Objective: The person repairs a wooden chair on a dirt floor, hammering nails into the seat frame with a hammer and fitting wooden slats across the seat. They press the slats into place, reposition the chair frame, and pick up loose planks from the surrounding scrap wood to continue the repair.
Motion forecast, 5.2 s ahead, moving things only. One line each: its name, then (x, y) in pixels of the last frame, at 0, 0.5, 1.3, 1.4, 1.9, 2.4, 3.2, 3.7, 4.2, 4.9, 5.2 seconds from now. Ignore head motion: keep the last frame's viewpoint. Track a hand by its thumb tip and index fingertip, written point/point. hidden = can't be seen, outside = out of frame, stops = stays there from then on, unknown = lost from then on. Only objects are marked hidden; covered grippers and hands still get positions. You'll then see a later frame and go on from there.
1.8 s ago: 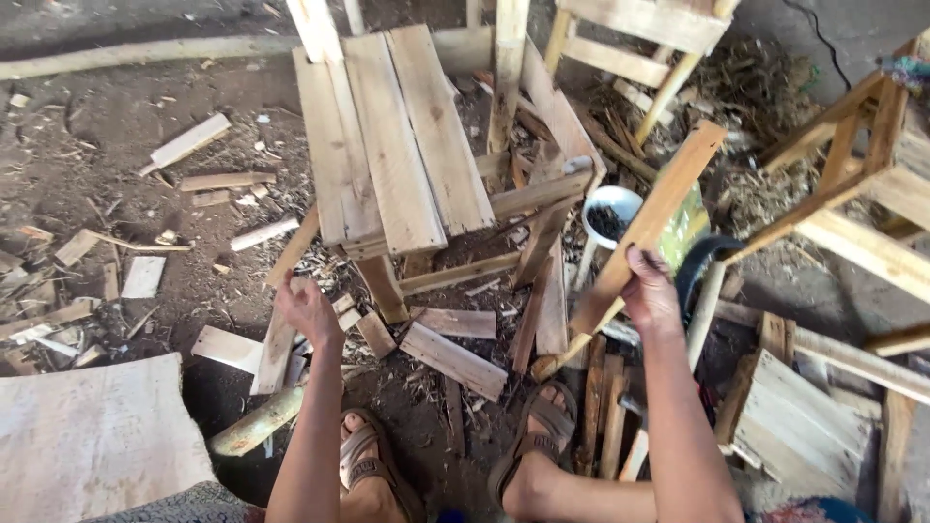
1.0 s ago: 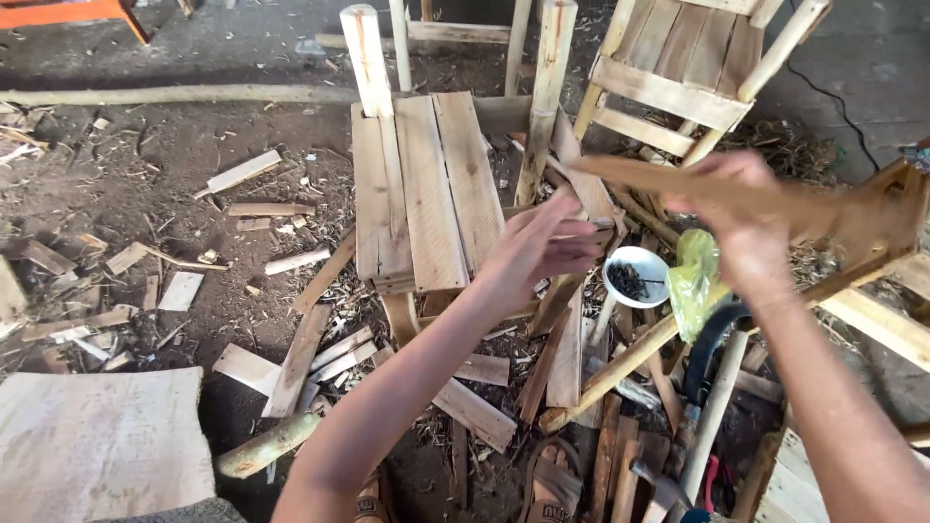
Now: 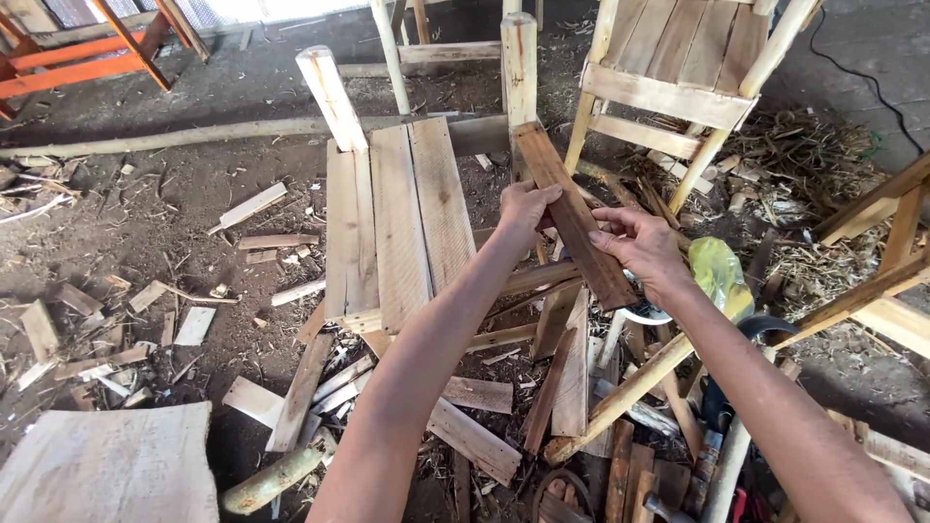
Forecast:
pale grey plank: (571, 369) (571, 369) (571, 369) (571, 369) (605, 337) (638, 152) (517, 183) (516, 187) (522, 191) stops
left hand: (559, 186)/(544, 184) (559, 187)/(546, 182) (457, 202)/(438, 164) (401, 215)/(381, 177) (297, 248)/(295, 244) (471, 181)/(484, 182) (492, 173)/(497, 173) (482, 187)/(487, 188) (487, 184)/(497, 185) (466, 130)/(466, 120) (476, 121)/(478, 130)
right hand: (587, 232)/(597, 212) (585, 233)/(597, 217) (607, 335)/(610, 332) (607, 375)/(612, 377) (635, 357)/(635, 367) (691, 236)/(685, 220) (667, 198)/(658, 185) (658, 205)/(647, 196) (646, 215)/(636, 208) (572, 303)/(561, 236) (564, 298)/(542, 249)

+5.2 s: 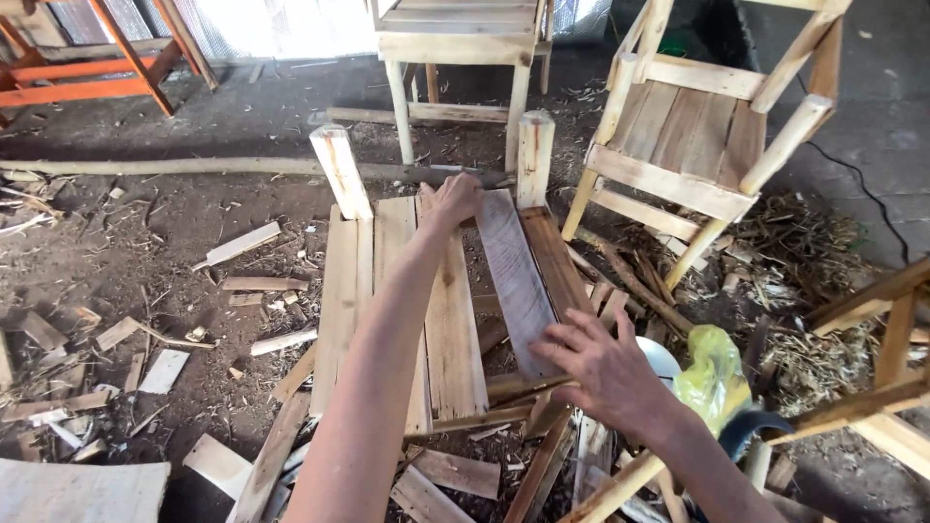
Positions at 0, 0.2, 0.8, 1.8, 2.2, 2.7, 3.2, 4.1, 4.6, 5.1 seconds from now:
pale grey plank: (517, 283) (518, 284) (516, 287) (537, 279) stops
dark brown slat with rounded end: (295, 373) (295, 373) (295, 373) (295, 373) (295, 373) (295, 373) (295, 373) (295, 373) (230, 345) (145, 451)
left hand: (476, 191)/(477, 199) (482, 197)/(484, 198) (453, 201)/(444, 203) (449, 306)/(455, 268) (319, 395)/(332, 360) (238, 354)/(245, 337) (194, 364)/(193, 353) (297, 384)/(272, 368) (292, 390)/(289, 374) (188, 428)/(196, 417)
right hand: (553, 395)/(534, 341) (552, 383)/(530, 341) (548, 383)/(529, 349) (644, 316)/(644, 285) (656, 372)/(649, 351) outside/(508, 491) outside/(494, 496) unknown

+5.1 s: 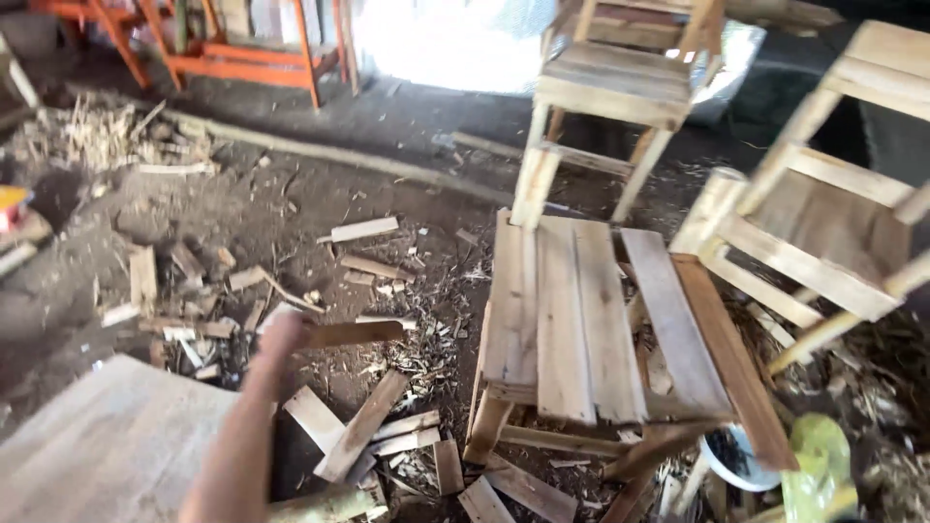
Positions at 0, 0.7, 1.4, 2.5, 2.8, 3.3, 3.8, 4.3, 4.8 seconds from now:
dark brown slat with rounded end: (349, 334) (496, 429) (681, 383) (689, 342) (704, 347) (699, 343) (696, 345) outside (862, 310)
left hand: (306, 330)/(313, 322) (450, 339)/(457, 342) (621, 286)/(616, 239) (662, 366)/(676, 324) (663, 365)/(676, 324) (661, 364)/(674, 323) (658, 351)/(676, 312) (654, 354)/(669, 317) (658, 355)/(665, 318)
right hand: outside outside (713, 485)/(696, 481) (710, 409)/(695, 412) (696, 410)/(681, 421) (693, 411)/(681, 422) (691, 412)/(677, 418) outside/(911, 393) (850, 386)/(857, 386)

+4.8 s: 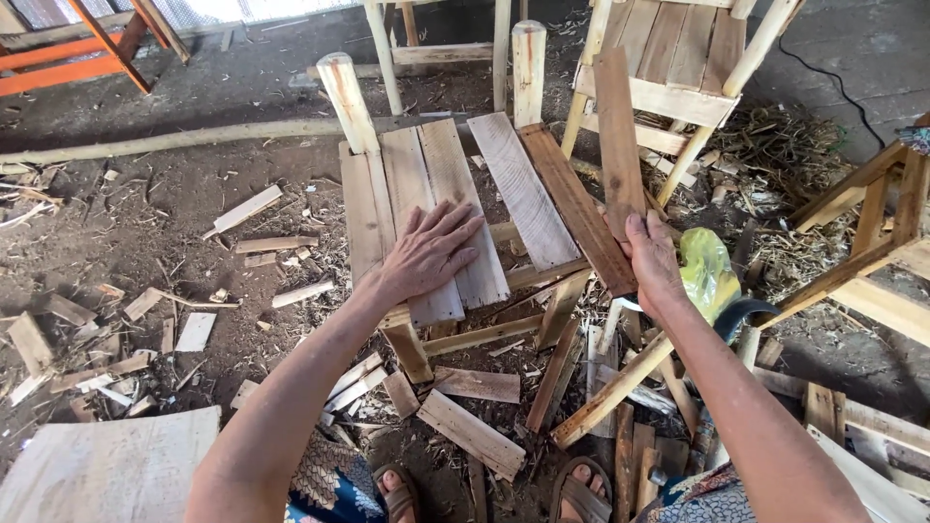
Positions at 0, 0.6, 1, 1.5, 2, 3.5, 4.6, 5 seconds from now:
dark brown slat with rounded end: (620, 145) (616, 149) (611, 155) (615, 158) (610, 168) (613, 167) (600, 174) (605, 171)
left hand: (478, 252)/(480, 219) (504, 220)/(496, 185) (503, 214)/(499, 189) (501, 221)/(497, 194) (501, 225)/(494, 196) (609, 308)/(616, 319) (490, 209)/(487, 218) (496, 209)/(491, 201)
right hand: (628, 212)/(649, 210) (628, 213)/(645, 210) (628, 219)/(643, 216) (625, 211)/(638, 211) (630, 227)/(632, 217) stops

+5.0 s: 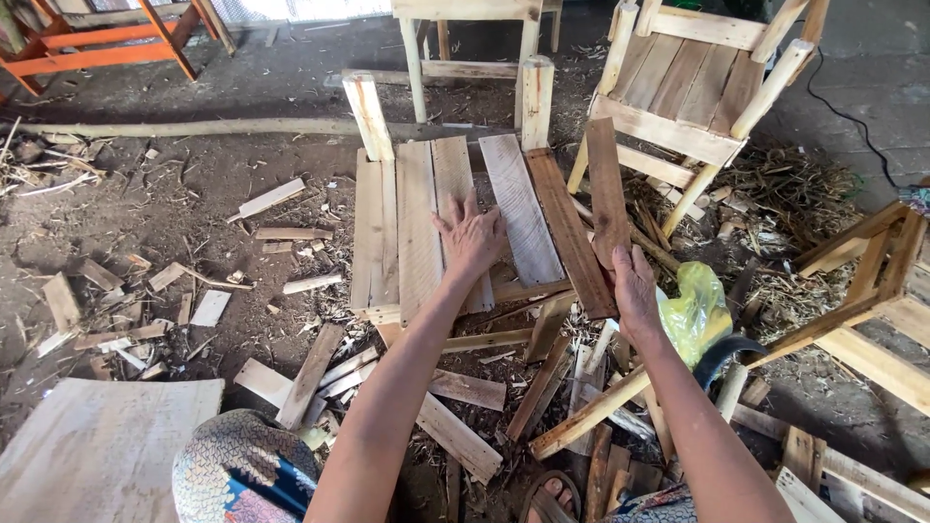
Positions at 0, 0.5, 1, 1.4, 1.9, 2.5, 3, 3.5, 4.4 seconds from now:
dark brown slat with rounded end: (607, 195) (634, 201) (545, 180) (508, 205) (500, 224) (499, 188) (477, 203) (497, 217) (501, 230)
left hand: (500, 219)/(497, 211) (475, 208)/(468, 187) (434, 201)/(438, 193) (500, 221)/(502, 209) (488, 235)/(489, 225) (489, 208)/(493, 197) (461, 204)/(478, 201) (487, 214)/(467, 182) (490, 223)/(481, 202)
right hand: (616, 245)/(634, 248) (642, 245)/(655, 248) (562, 264)/(569, 261) (539, 277)/(541, 280) (577, 264)/(575, 259) (562, 255)/(552, 257) (519, 279)/(520, 262) (521, 284)/(522, 272) (519, 287)/(525, 273)

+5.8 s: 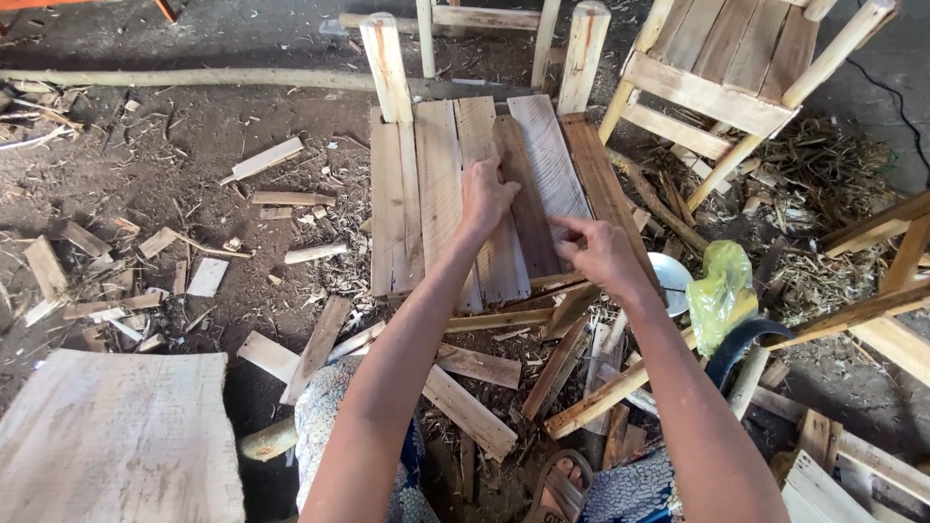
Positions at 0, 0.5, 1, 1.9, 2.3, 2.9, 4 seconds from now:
left hand: (516, 190)/(504, 184) (517, 188)/(503, 179) (500, 137)/(490, 125) (500, 124)/(501, 109) (485, 109)/(484, 90) (477, 106)/(468, 106) (505, 130)/(499, 113)
right hand: (562, 251)/(553, 224) (550, 280)/(546, 236) (562, 269)/(564, 239) (565, 270)/(551, 233) (569, 274)/(552, 239) (562, 271)/(556, 242) (605, 225)/(595, 209)

